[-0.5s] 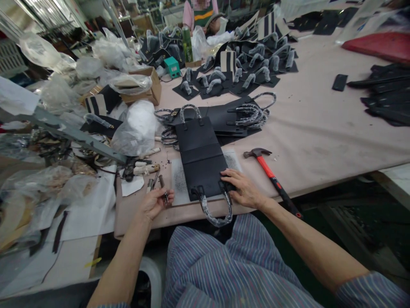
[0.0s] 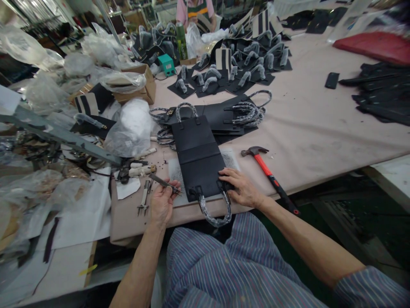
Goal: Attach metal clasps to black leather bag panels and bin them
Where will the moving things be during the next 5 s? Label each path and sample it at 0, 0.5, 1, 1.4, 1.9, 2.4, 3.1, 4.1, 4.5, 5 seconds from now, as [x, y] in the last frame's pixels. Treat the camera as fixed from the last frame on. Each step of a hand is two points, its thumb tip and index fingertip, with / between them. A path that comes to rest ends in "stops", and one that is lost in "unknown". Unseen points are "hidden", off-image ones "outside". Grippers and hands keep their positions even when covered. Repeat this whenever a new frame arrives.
red and black claw hammer: [268, 173] [268, 173] [268, 173] [268, 173] [268, 173] [268, 173] [268, 175] [263, 153] [265, 162] [266, 172]
flat two-pronged steel punch: [164, 184] [171, 184] [184, 183] [192, 182] [194, 181] [199, 179] stops
left hand: [172, 185]/[169, 181] [181, 188]/[177, 184] [196, 186]/[193, 183] [202, 186]/[200, 183] [203, 185]/[202, 183] [206, 183]/[206, 182] [208, 184]/[208, 185] [208, 185]/[208, 185] [209, 184]/[208, 185] [207, 185]/[209, 182]
right hand: [230, 191]/[218, 179] [231, 191]/[219, 180] [231, 190]/[219, 180] [231, 190]/[220, 179] [231, 190]/[220, 179] [232, 189]/[222, 177] [263, 183]/[266, 182] [269, 177]/[280, 184] [271, 179]/[284, 187] [235, 184]/[227, 173]

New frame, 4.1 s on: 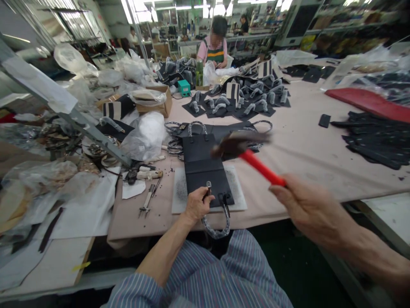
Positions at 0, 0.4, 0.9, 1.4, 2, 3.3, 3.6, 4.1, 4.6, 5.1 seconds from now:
red and black claw hammer: [264, 170] [264, 180] [265, 192] [265, 192] [265, 192] [265, 192] [265, 192] [265, 192] [265, 192] [263, 190]
flat two-pronged steel punch: [208, 189] [207, 188] [205, 189] [210, 204] [203, 191] [204, 190] [205, 190] [204, 189] [207, 191] [212, 193]
right hand: [267, 189]/[276, 198] [269, 195]/[280, 205] [236, 199]/[230, 188] [231, 202]/[221, 192] [232, 201]/[221, 191] [232, 202]/[221, 191] [231, 202]/[221, 191] [231, 202]/[221, 191] [231, 202]/[221, 192] [265, 195]/[268, 188]

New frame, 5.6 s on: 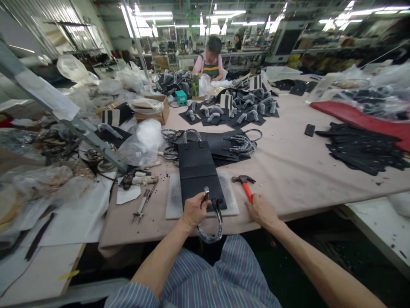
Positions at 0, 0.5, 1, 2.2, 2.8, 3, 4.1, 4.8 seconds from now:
red and black claw hammer: [250, 196] [266, 174] [249, 184] [254, 201] stops
flat two-pronged steel punch: [206, 194] [208, 195] [207, 194] [203, 196] [189, 195] [190, 195] [164, 196] [164, 196]
left hand: [207, 201]/[209, 201] [208, 202]/[209, 201] [207, 201]/[209, 201] [209, 200]/[209, 199] [200, 198]/[200, 198] [201, 198]/[201, 197] [152, 195]/[149, 193] [147, 198]/[144, 200]
right hand: [249, 202]/[251, 202] [261, 182]/[258, 191] [249, 190]/[254, 200] [218, 205]/[213, 194] [216, 207]/[211, 194] stops

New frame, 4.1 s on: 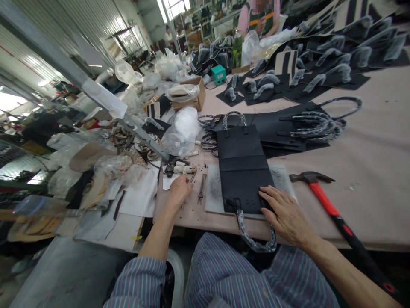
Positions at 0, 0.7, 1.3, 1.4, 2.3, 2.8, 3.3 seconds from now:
thin dark metal punch: [193, 181] [193, 181] [197, 179] [199, 175] [245, 190] [246, 192] [250, 194]
left hand: [191, 184]/[188, 182] [186, 187]/[184, 188] [197, 182]/[196, 181] [201, 181]/[198, 181] [245, 190]/[247, 193] [247, 193]/[250, 195] [250, 194]/[255, 198]

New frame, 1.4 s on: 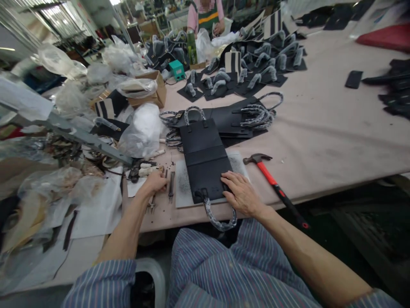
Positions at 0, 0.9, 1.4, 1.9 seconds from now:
thin dark metal punch: [166, 175] [208, 180] [210, 181] [213, 183]
left hand: [169, 181]/[166, 181] [208, 181]/[211, 183] [210, 183]/[213, 184] [213, 183]/[217, 186]

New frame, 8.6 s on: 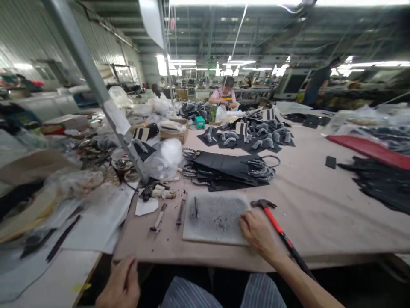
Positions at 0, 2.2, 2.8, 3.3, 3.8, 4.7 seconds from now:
black leather bag panel with handles: [227, 164] [296, 183] [223, 188] [226, 194] stops
right hand: [241, 220]/[239, 220] [331, 192]/[323, 174] [236, 197]/[237, 188] [240, 227]/[238, 215] [239, 223]/[236, 213] [246, 233]/[246, 214]

